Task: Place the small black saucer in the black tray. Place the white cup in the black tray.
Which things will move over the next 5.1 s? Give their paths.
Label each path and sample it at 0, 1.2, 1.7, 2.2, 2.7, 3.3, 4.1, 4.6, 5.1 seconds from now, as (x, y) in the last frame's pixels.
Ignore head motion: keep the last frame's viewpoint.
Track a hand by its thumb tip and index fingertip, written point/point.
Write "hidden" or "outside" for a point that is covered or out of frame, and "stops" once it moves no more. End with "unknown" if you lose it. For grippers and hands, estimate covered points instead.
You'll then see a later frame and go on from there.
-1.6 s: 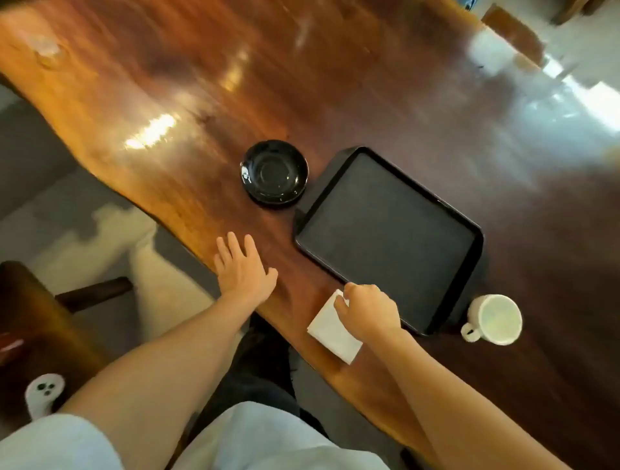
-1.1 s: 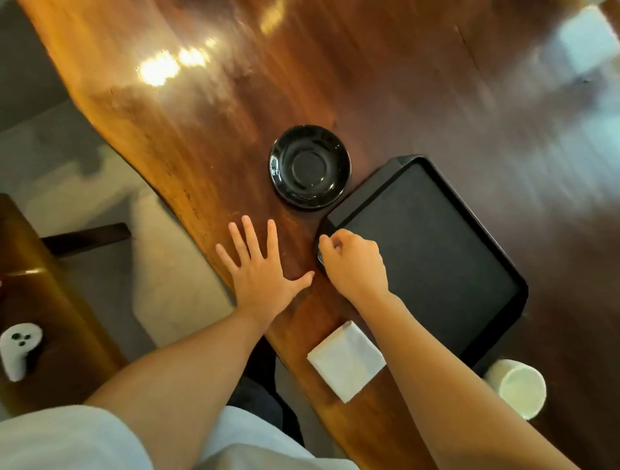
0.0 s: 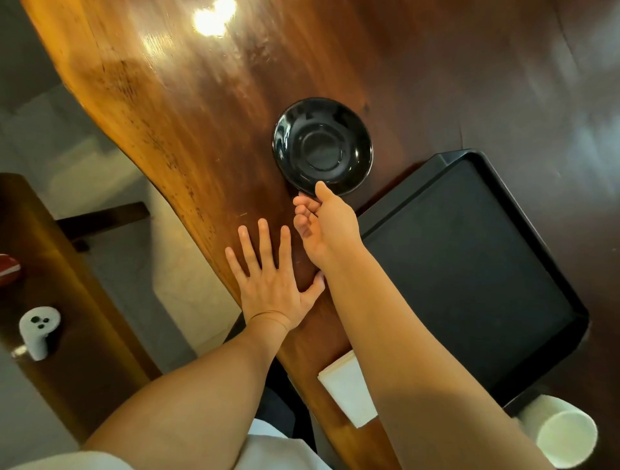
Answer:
small black saucer: (323, 146) (447, 214) (471, 232) (462, 230) stops
white cup: (561, 433) (561, 433) (561, 433) (561, 433) (561, 433) (561, 433) (569, 435) (572, 440) (608, 421)
right hand: (314, 188)/(303, 194) (426, 250)/(403, 252) (447, 262)/(426, 261) (436, 259)/(419, 257) (452, 302)/(437, 292) (489, 411)/(487, 400) (551, 435)/(537, 432) (551, 449)/(540, 437) (580, 435)/(567, 424)

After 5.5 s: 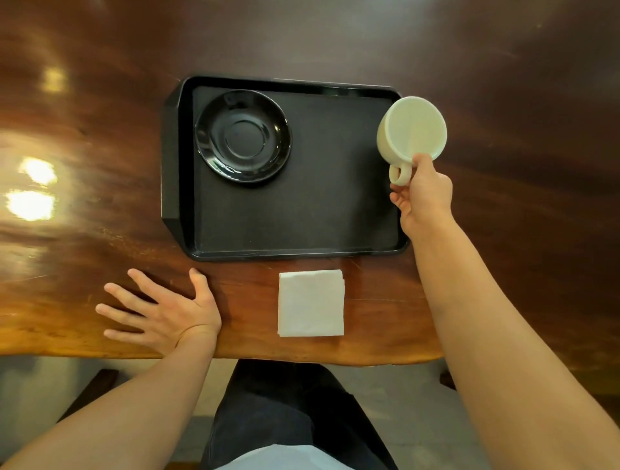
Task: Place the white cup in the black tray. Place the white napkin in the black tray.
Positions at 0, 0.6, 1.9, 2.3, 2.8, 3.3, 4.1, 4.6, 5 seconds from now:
white cup: (412, 133) (372, 124) (370, 124) (370, 124) (370, 124) (370, 124) (370, 124) (370, 124) (376, 116)
folded white napkin: (311, 303) (311, 303) (311, 303) (309, 304) (303, 305) (289, 241) (311, 216) stops
right hand: (414, 158)/(407, 163) (376, 148)/(369, 155) (331, 275)/(338, 268) (314, 302)/(334, 272) (310, 299)/(319, 286) (304, 248)/(307, 230) (334, 209)/(343, 191) (358, 164)/(359, 168) (363, 150)/(350, 157)

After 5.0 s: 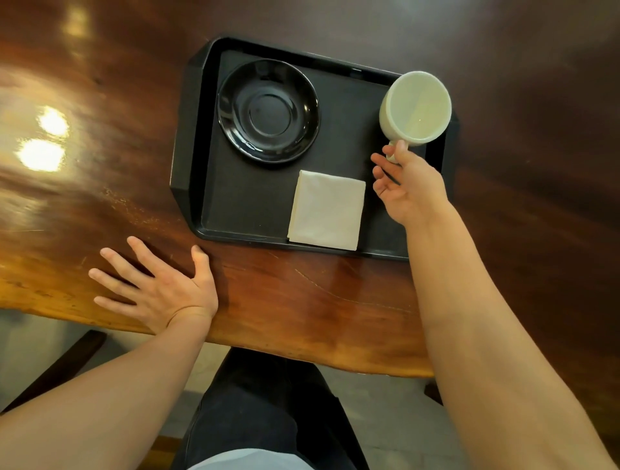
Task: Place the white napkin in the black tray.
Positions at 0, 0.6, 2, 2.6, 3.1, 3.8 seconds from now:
white cup: (416, 110) (430, 99) stops
folded white napkin: (326, 210) (326, 210) (326, 210) (318, 212) (337, 179) (337, 180)
right hand: (396, 145)/(380, 151) (406, 157)/(401, 157) (299, 132)/(297, 143) (340, 209)/(342, 192) (359, 193)/(362, 192) (373, 202)/(385, 189)

